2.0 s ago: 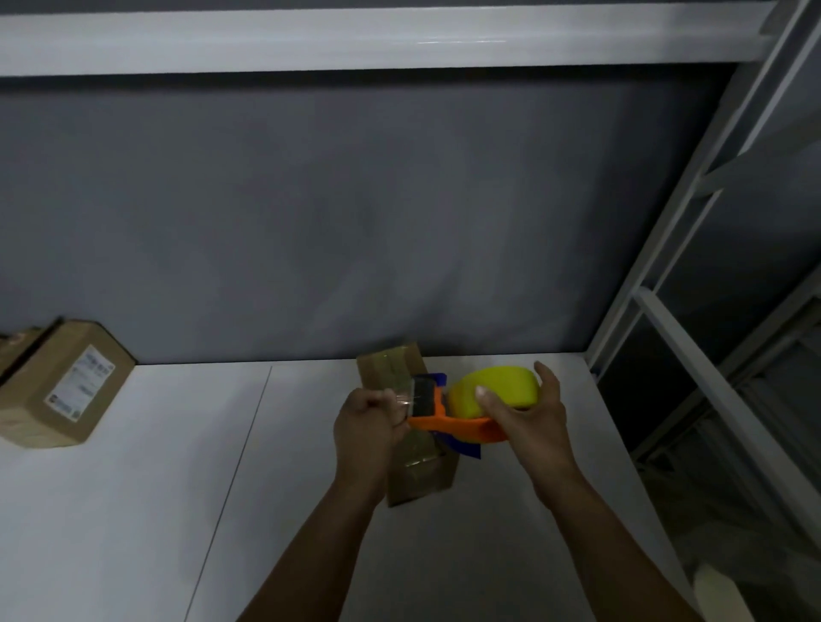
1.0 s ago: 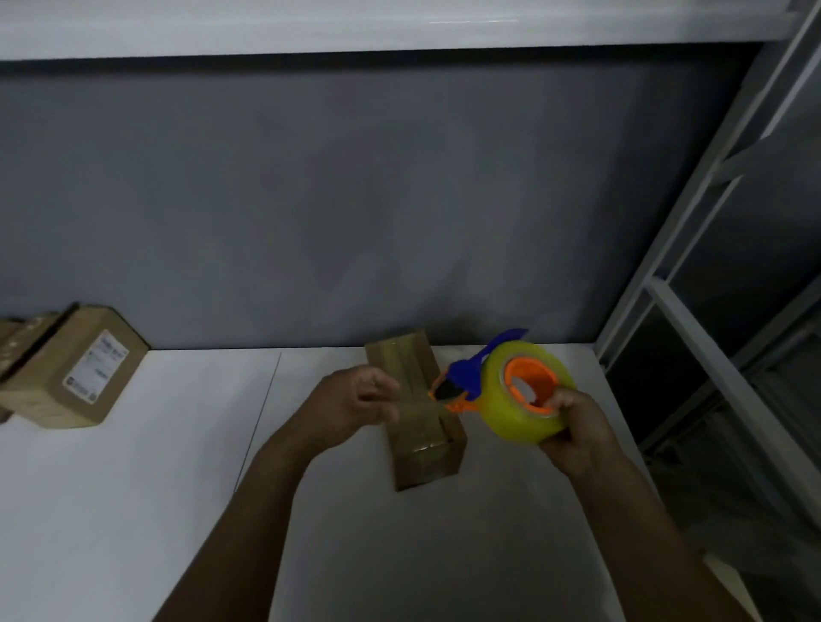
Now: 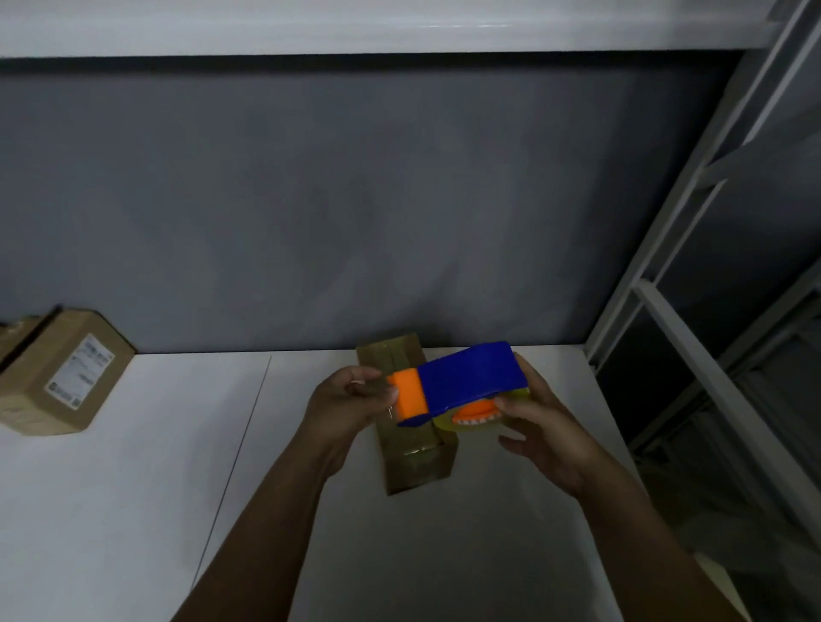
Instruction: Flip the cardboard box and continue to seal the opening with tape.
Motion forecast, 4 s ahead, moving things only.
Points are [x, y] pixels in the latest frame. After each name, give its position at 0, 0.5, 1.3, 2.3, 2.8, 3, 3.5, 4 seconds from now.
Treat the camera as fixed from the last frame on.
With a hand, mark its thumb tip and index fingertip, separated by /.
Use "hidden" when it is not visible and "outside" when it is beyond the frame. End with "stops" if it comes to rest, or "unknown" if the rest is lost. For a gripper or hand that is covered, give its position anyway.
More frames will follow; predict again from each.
blue and orange tape dispenser with yellow tape: [464, 386] [479, 396] [491, 399] [462, 412] [453, 418] stops
left hand: [395, 392]/[382, 371] [410, 384]/[399, 361] [377, 402]/[375, 404] [382, 445]/[378, 433] [375, 447]/[361, 443] [377, 447]/[363, 445] [370, 455]/[369, 458] [369, 472]/[372, 437]
right hand: [486, 403]/[494, 354] [515, 374]/[505, 379] [506, 390]/[504, 383] [465, 395]/[466, 393] [450, 394]/[461, 396] [450, 394]/[463, 396] [445, 399]/[463, 405] [445, 398]/[461, 402]

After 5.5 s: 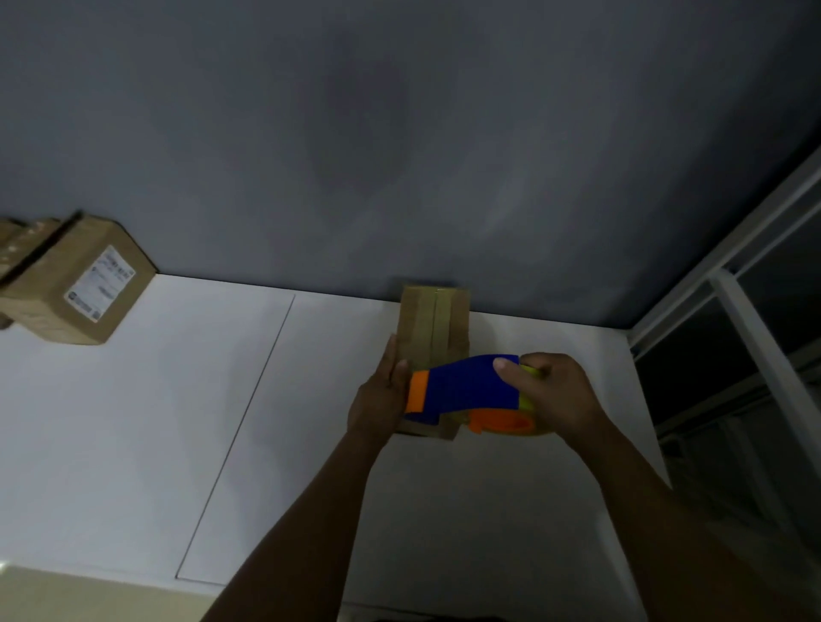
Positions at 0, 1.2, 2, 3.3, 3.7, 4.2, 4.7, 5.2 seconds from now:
blue and orange tape dispenser with yellow tape: [477, 392] [526, 406] [536, 402] [527, 419] [532, 407] [536, 425] [540, 431] [546, 419]
cardboard box with yellowish tape: [431, 362] [457, 361] stops
left hand: [404, 358]/[387, 334] [452, 358]/[445, 333] [453, 360]/[446, 331] [451, 358]/[442, 331] [452, 356]/[442, 331] [460, 356]/[449, 330] [459, 356]/[449, 332] [451, 357]/[444, 331]
right hand: [495, 358]/[507, 388] [557, 367]/[549, 396] [570, 365]/[558, 386] [511, 436]/[507, 380] [521, 432]/[510, 363] [514, 432]/[507, 363] [521, 415]/[510, 366] [534, 421]/[512, 372]

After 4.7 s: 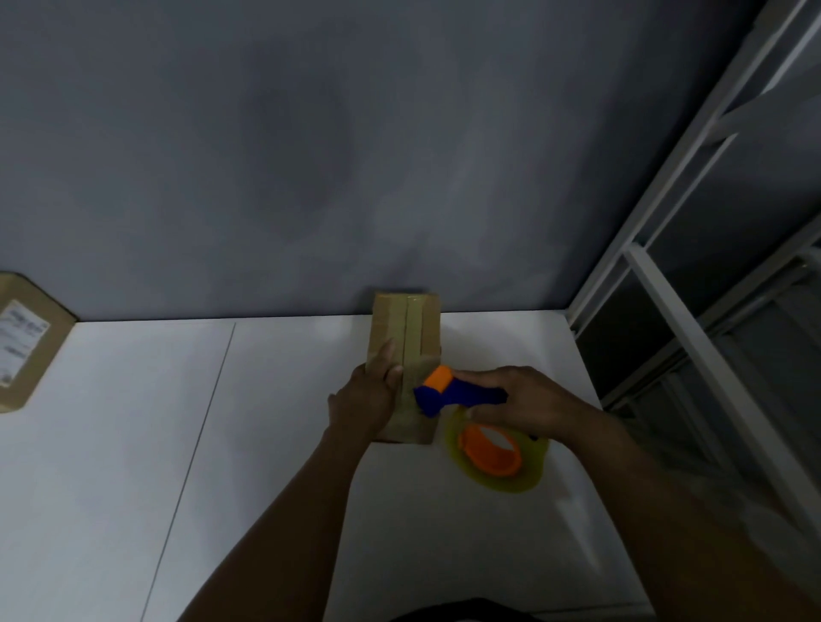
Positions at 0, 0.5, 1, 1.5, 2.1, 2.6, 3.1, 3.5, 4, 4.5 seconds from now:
blue and orange tape dispenser with yellow tape: [485, 423] [489, 410] [538, 410] [526, 406] [516, 407] [498, 414] [466, 408] [478, 415] [479, 419] [482, 421]
cardboard box with yellowish tape: [404, 368] [404, 367] [404, 367] [397, 363] [405, 365] [391, 357] stops
left hand: [402, 362]/[392, 339] [396, 364]/[388, 338] [396, 364]/[385, 338] [387, 362]/[377, 334] [419, 376]/[405, 343] [415, 383]/[405, 346] [419, 386]/[410, 349] [419, 384]/[409, 353] [422, 384]/[413, 343] [422, 386]/[413, 338]
right hand: [465, 410]/[450, 365] [478, 414]/[452, 370] [529, 417]/[505, 368] [521, 420]/[497, 368] [507, 433]/[490, 381] [487, 431]/[471, 379] [456, 422]/[435, 381] [470, 462]/[453, 418] [458, 425]/[443, 389] [455, 421]/[451, 402]

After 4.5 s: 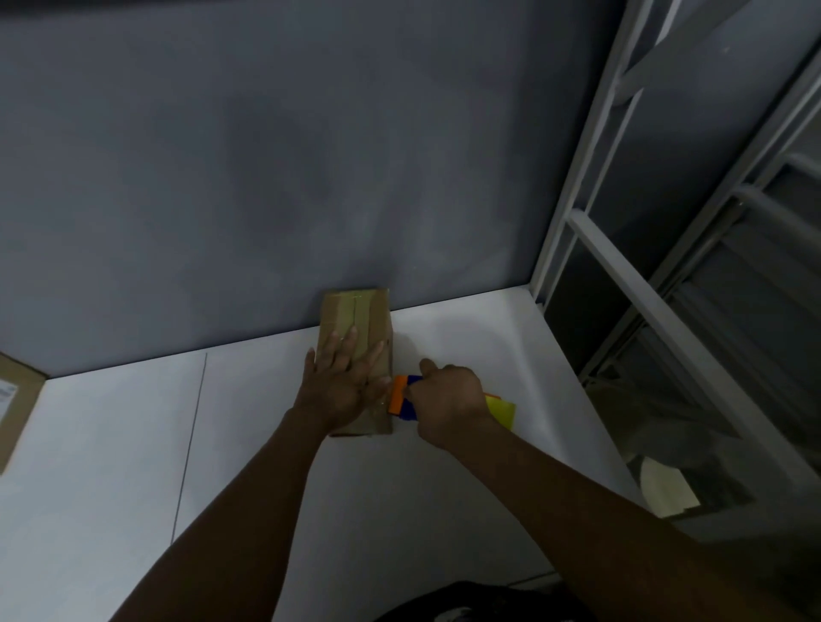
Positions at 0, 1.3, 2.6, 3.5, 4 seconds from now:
blue and orange tape dispenser with yellow tape: [449, 405] [484, 422] [495, 422] stops
cardboard box with yellowish tape: [355, 362] [352, 371] [349, 377] stops
left hand: [386, 382]/[376, 337] [386, 381]/[364, 352] [358, 401]/[358, 363] [355, 389]/[350, 356] [314, 434]/[303, 411]
right hand: [424, 410]/[419, 392] [485, 395]/[497, 401] [400, 406]/[397, 411] [397, 395]/[395, 383] [398, 420]/[392, 400]

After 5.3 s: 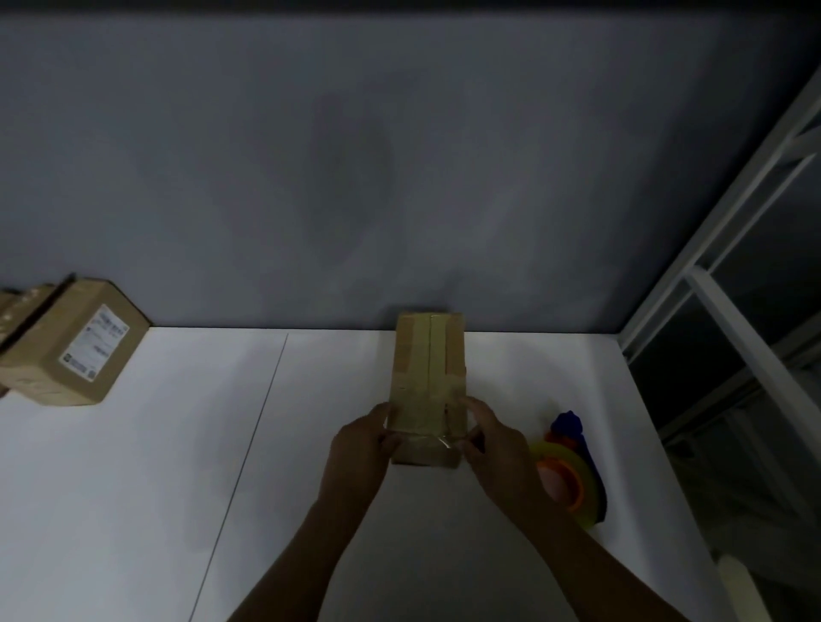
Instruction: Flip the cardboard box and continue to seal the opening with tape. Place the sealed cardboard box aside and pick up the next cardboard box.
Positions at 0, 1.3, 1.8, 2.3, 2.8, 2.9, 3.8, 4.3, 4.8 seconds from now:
cardboard box with yellowish tape: [427, 389] [428, 388] [432, 390] [421, 389] [408, 383] [391, 373] [125, 387] [106, 346] [127, 341]
left hand: [403, 428]/[396, 400] [404, 437]/[413, 414] [404, 418]/[405, 384] [402, 394]/[387, 368] [383, 386]/[379, 366] [364, 382]/[361, 360] [28, 421]/[45, 388] [13, 367]/[43, 338] [55, 359]/[69, 326]
right hand: [455, 433]/[456, 395] [435, 428]/[443, 415] [421, 441]/[417, 400] [473, 402]/[481, 384] [425, 384]/[430, 370] [410, 378]/[413, 362] [81, 401]/[115, 374] [54, 363]/[94, 331] [84, 359]/[118, 322]

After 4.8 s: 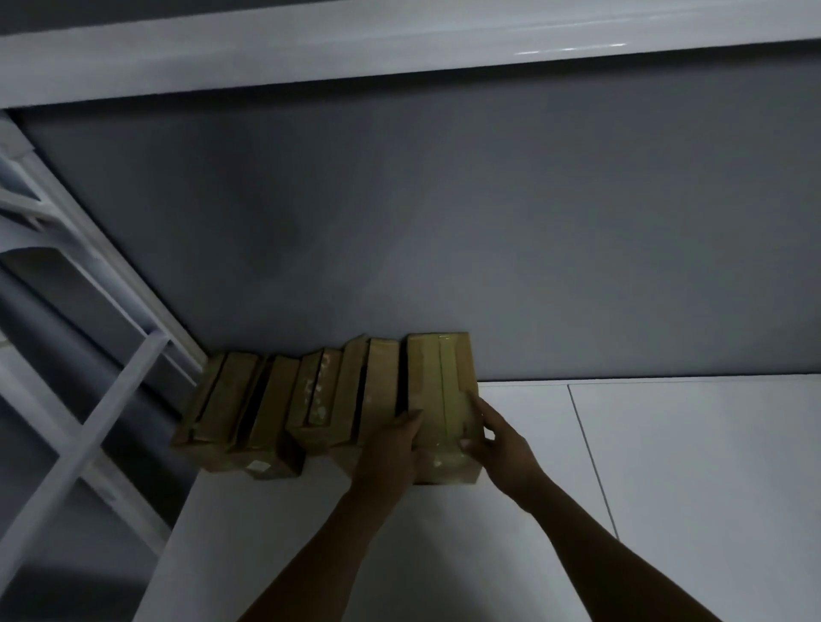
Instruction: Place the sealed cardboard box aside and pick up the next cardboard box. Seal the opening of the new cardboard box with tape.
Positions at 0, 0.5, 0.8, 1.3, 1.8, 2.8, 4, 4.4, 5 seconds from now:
cardboard box with white shipping label: [367, 403] [375, 405] [379, 407] [367, 431] [356, 476] [771, 509] [811, 460] outside outside
left hand: [427, 440]/[418, 400] [368, 417]/[359, 400] [366, 422]/[349, 398] [330, 449]/[328, 440] [304, 513]/[294, 491] outside/[806, 512] outside outside outside
right hand: [461, 439]/[472, 393] [430, 422]/[431, 395] [379, 436]/[380, 439] [362, 449]/[375, 424] [352, 514]/[361, 478] outside outside outside outside

